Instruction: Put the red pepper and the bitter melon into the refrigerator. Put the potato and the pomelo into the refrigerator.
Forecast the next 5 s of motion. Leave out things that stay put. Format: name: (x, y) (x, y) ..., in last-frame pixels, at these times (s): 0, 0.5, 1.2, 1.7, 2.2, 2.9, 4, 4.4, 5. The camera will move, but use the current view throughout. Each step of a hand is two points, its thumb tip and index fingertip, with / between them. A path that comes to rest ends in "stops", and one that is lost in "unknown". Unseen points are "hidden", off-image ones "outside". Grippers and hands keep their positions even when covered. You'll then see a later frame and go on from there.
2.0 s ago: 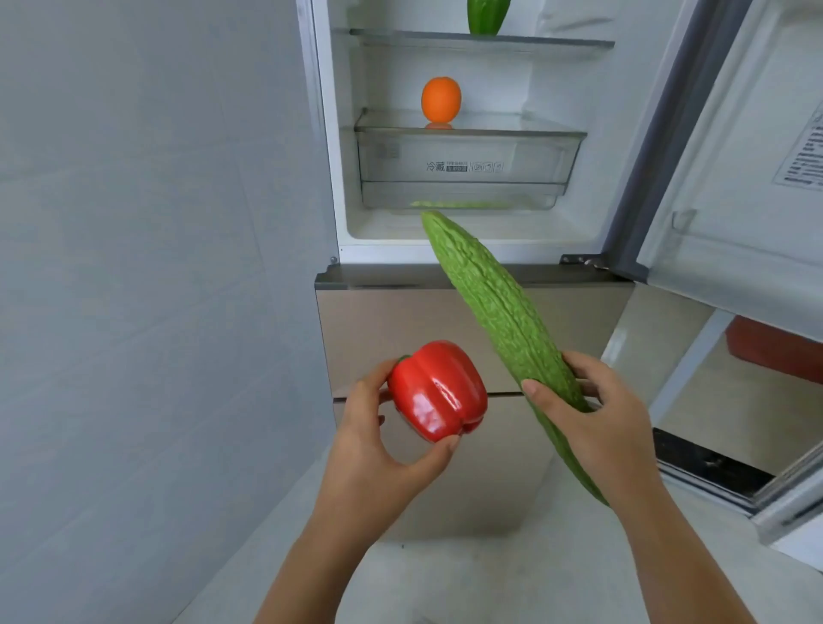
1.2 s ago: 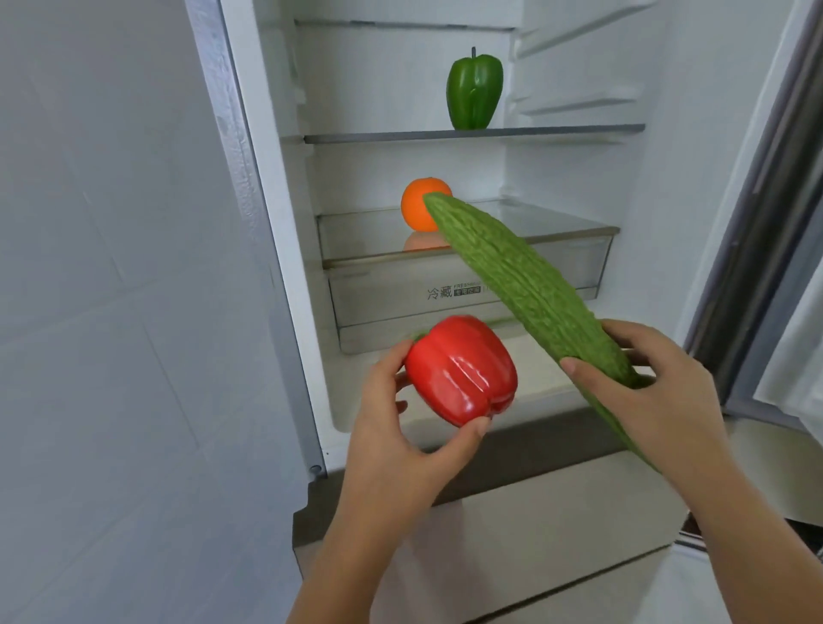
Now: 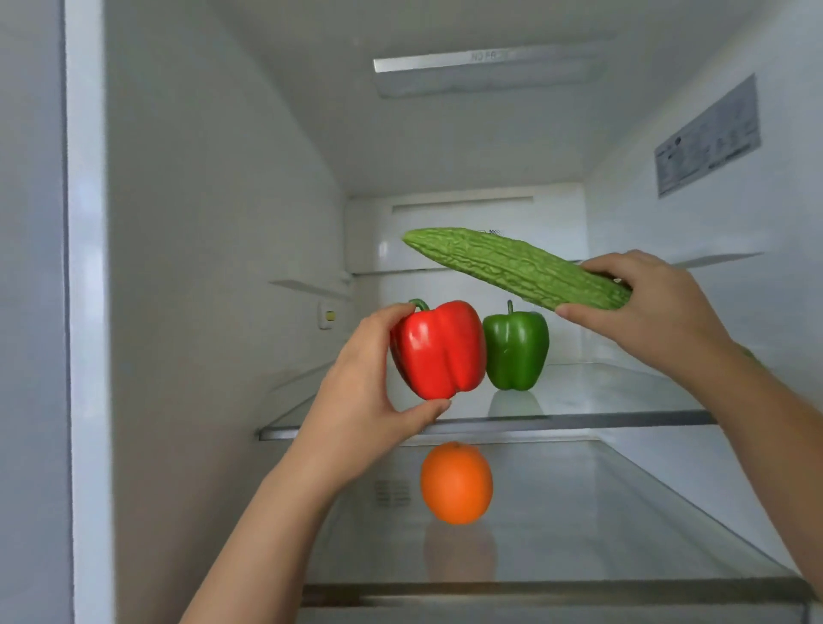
red bell pepper: (440, 349) (432, 360) (426, 365) (423, 364) (420, 365) (393, 385) hidden hidden hidden
green bitter melon: (547, 278) (527, 270) (565, 327) (575, 363) (586, 368) (586, 368) hidden hidden hidden
left hand: (450, 405)/(425, 306) (426, 405)/(423, 318) (427, 386)/(408, 325) (427, 389)/(404, 325) (427, 395)/(379, 321) (347, 557)/(350, 482) unknown
right hand: (557, 304)/(573, 264) (530, 285)/(548, 259) (540, 332)/(571, 331) (543, 366)/(560, 350) (555, 290)/(563, 277) (426, 495)/(450, 464) unknown

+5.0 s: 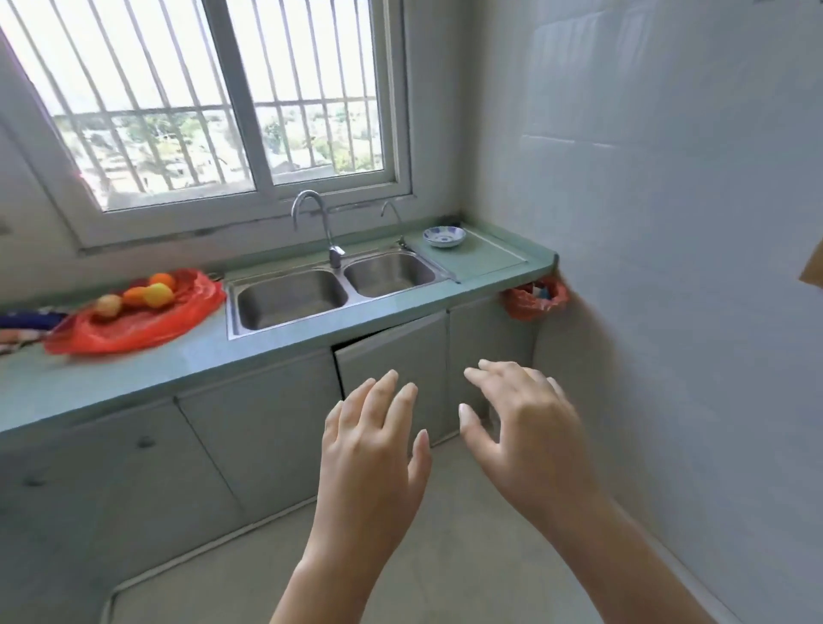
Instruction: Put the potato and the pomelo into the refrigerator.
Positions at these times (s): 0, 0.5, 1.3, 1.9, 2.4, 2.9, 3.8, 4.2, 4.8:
potato: (108, 306) (108, 306) (108, 306) (108, 306) (108, 306) (108, 306) (111, 291) (110, 265) (148, 260)
yellow pomelo: (158, 296) (158, 296) (158, 296) (158, 296) (158, 296) (160, 293) (157, 283) (152, 262) (179, 256)
left hand: (422, 431)/(410, 396) (265, 338)/(259, 320) (90, 297)/(83, 286) (86, 282)/(84, 278) (107, 295)/(100, 288) (119, 299)/(107, 292) (121, 292)/(97, 285) (121, 267)/(98, 257) (155, 267)/(148, 250)
right hand: (465, 404)/(468, 379) (285, 306)/(292, 299) (126, 273)/(134, 268) (115, 263)/(122, 258) (150, 284)/(153, 275) (152, 290)/(157, 278) (145, 286)/(154, 267) (139, 268)/(148, 243) (160, 265)/(175, 234)

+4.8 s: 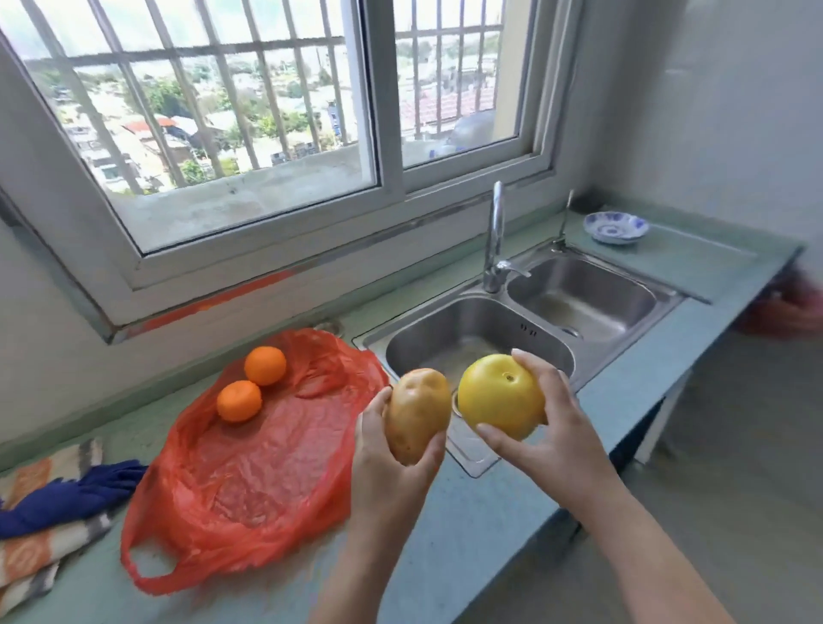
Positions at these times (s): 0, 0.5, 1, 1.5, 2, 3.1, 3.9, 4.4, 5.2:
potato: (418, 413) (666, 512) outside hidden hidden hidden hidden hidden hidden
yellow pomelo: (500, 396) outside hidden hidden hidden hidden hidden hidden hidden
left hand: (452, 433)/(398, 383) (708, 564)/(651, 470) unknown
right hand: (475, 430)/(508, 352) outside unknown

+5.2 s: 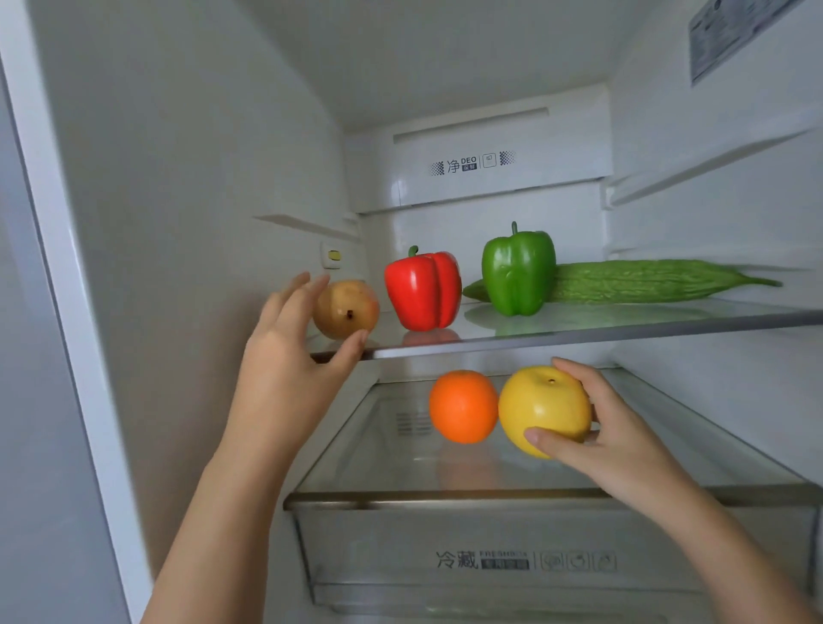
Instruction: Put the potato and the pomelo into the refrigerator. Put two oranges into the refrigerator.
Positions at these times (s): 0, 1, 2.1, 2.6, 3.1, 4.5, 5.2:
left hand: (358, 331)/(324, 268) (460, 491)/(452, 444) (436, 539)/(430, 488) outside unknown
right hand: (522, 438)/(544, 361) (531, 422)/(557, 349) (524, 475)/(549, 394) outside/(389, 598) unknown

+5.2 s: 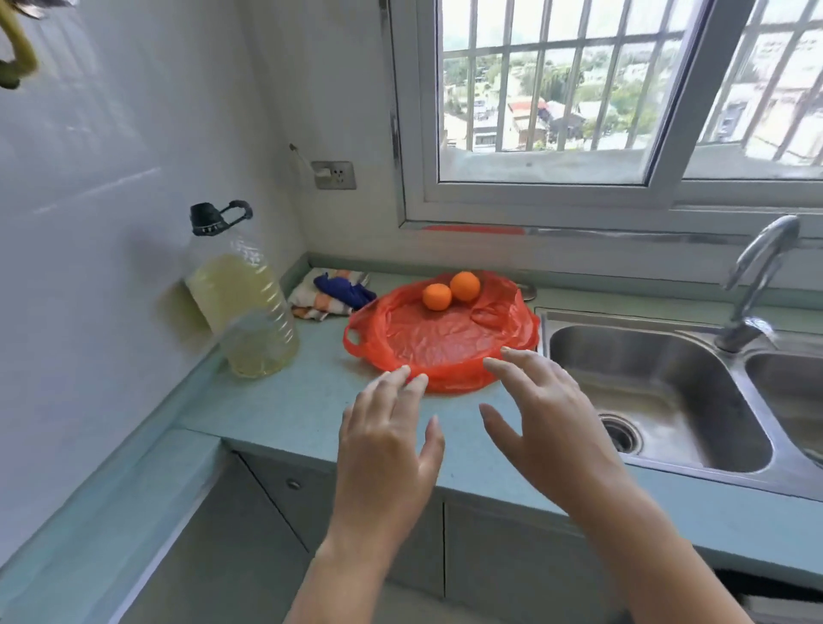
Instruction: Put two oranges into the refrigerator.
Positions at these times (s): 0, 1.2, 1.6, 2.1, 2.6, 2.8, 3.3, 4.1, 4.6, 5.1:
orange: (437, 296) (437, 296) (438, 295) (439, 297) (439, 289) (443, 284) (457, 293) outside hidden hidden
orange: (464, 286) (464, 286) (463, 284) (462, 284) (471, 285) (478, 283) (500, 299) outside hidden hidden
left hand: (433, 417)/(422, 378) (435, 291)/(429, 282) (443, 298)/(435, 283) (448, 300)/(435, 283) (448, 286)/(435, 280) (453, 286)/(440, 271) (463, 301)/(463, 275) outside unknown
right hand: (486, 407)/(491, 364) (470, 296)/(475, 277) (462, 296)/(466, 276) (457, 296)/(463, 270) (463, 296)/(474, 272) (466, 295)/(482, 268) (478, 309)/(513, 284) outside unknown

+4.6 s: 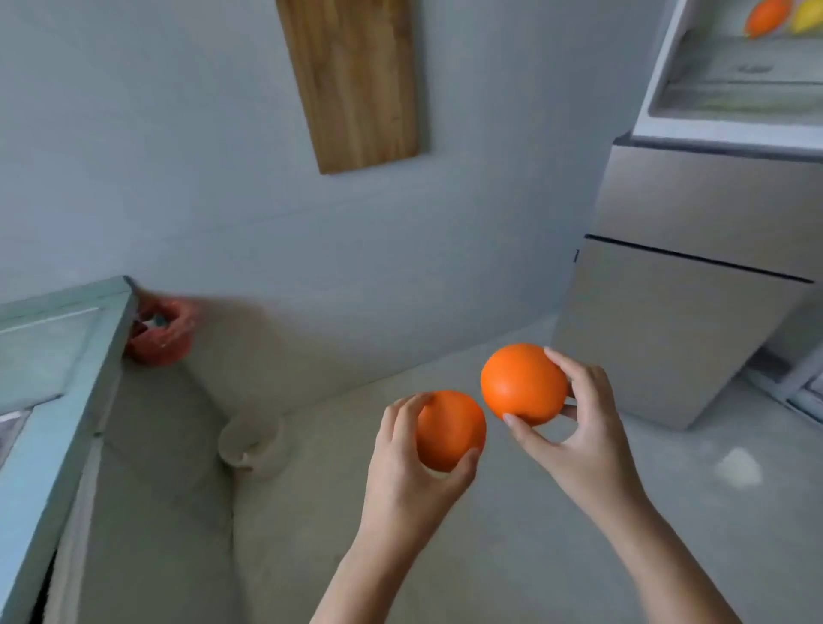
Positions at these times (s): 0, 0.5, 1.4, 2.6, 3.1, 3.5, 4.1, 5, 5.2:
orange: (449, 430) (510, 271) (746, 138) (781, 2) (754, 0) (732, 17) (735, 15) (740, 10) (740, 10)
orange: (523, 383) (579, 241) (820, 118) outside outside outside outside outside outside
left hand: (481, 456)/(444, 394) (524, 289)/(507, 252) (756, 151)/(743, 125) (790, 11)/outside (764, 5)/outside (741, 17)/outside (743, 21)/outside (757, 46)/(754, 32) (762, 72)/(760, 64)
right hand: (509, 422)/(541, 349) (561, 273)/(598, 225) (787, 152)/outside outside outside outside outside outside (802, 71)/(813, 63)

